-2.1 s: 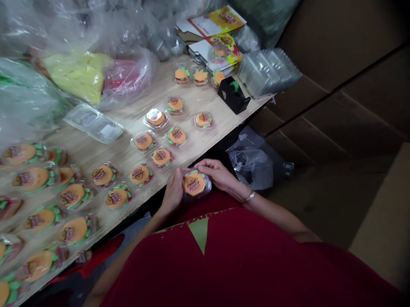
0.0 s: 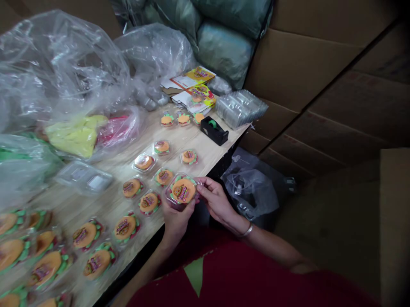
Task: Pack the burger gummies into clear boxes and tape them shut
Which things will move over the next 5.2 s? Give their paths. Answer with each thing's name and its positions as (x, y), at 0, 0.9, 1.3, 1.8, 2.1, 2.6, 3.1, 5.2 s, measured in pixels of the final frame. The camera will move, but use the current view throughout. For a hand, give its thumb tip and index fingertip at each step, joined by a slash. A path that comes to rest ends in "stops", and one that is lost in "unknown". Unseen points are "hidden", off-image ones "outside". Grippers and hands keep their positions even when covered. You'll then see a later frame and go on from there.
burger gummy in clear box: (182, 192) (175, 184) (176, 184) (180, 176) (180, 174) (170, 178) (166, 181) hidden
left hand: (196, 198)/(176, 187) (187, 189)/(173, 177) (188, 189)/(173, 176) (191, 183)/(179, 168) (187, 191)/(174, 170) (178, 199)/(163, 180) (175, 206)/(159, 189) unknown
right hand: (196, 187)/(194, 183) (223, 130)/(225, 132) (223, 130)/(228, 132) (226, 135)/(228, 140) (226, 135)/(227, 140) (187, 194)/(190, 195) (179, 194)/(185, 191) (199, 142)/(198, 146)

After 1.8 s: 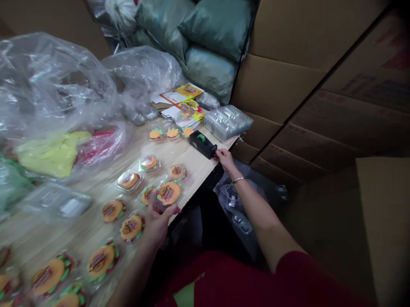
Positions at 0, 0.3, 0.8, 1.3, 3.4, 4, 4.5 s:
burger gummy in clear box: (168, 194) (167, 193) (156, 198) (152, 202) hidden (133, 158) (133, 158)
burger gummy in clear box: (156, 136) (156, 136) (156, 136) (156, 136) hidden (155, 193) (146, 219)
orange gummy top bun: (155, 134) (155, 134) (155, 134) (155, 134) hidden (153, 196) (145, 223)
left hand: (177, 204)/(166, 187) (172, 214)/(159, 190) (162, 225)/(146, 204) (157, 235)/(140, 215) unknown
right hand: (215, 149)/(217, 154) (215, 149)/(217, 153) (171, 220)/(175, 219) (163, 218)/(171, 214) (188, 156)/(187, 161) (171, 176)/(167, 168) (148, 218)/(142, 212)

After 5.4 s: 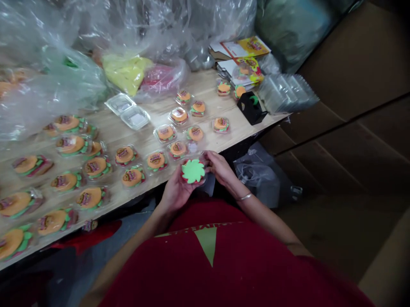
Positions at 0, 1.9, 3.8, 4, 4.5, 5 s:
burger gummy in clear box: (193, 171) (191, 184) hidden hidden hidden (247, 142)
orange gummy top bun: hidden hidden (229, 180) (229, 178) (230, 172) (232, 167)
left hand: (182, 163)/(190, 159) (187, 176)/(190, 167) unknown

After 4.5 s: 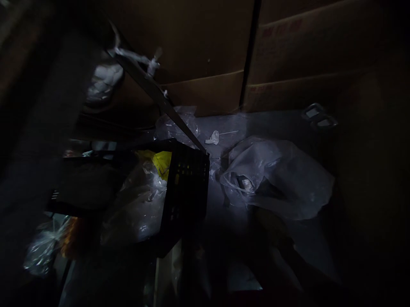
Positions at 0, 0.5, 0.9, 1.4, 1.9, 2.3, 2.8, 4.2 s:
orange gummy top bun: (222, 235) (214, 222) outside outside outside outside hidden outside

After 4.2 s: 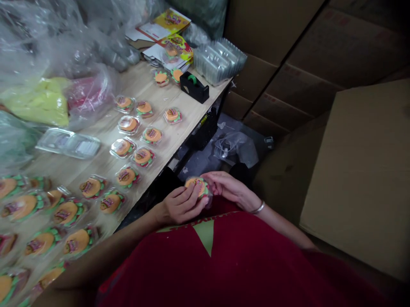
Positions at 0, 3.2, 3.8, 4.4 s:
burger gummy in clear box: (199, 189) (144, 272) (151, 263) (153, 260)
orange gummy top bun: (195, 187) (145, 274) (152, 266) (153, 262)
left hand: (198, 204)/(206, 202) (123, 281)/(141, 259) (133, 263)/(141, 259) (141, 252)/(144, 254)

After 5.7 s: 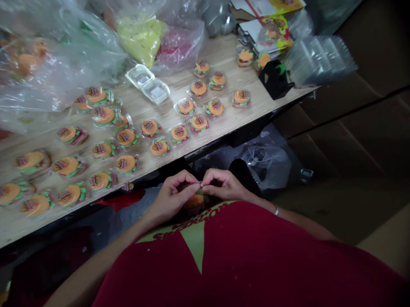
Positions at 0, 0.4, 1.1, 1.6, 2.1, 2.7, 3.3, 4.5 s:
burger gummy in clear box: (195, 200) (194, 191) (185, 161) (205, 147) (242, 123) (245, 111) (249, 97) (250, 100)
orange gummy top bun: (195, 201) (193, 193) (184, 159) (204, 145) (240, 122) (244, 111) (248, 97) (249, 100)
left hand: (202, 185)/(200, 189) (198, 174)/(192, 178) (187, 143)/(180, 147) (207, 130)/(199, 132) (247, 107)/(237, 112) (250, 96)/(240, 101) (254, 76)/(244, 83) (250, 79)/(241, 87)
right hand: (201, 191)/(205, 189) (198, 177)/(202, 178) (192, 151)/(195, 152) (219, 142)/(217, 145) (298, 74)/(295, 77) (291, 79)/(292, 85) (289, 82)/(284, 88) (261, 112)/(258, 119)

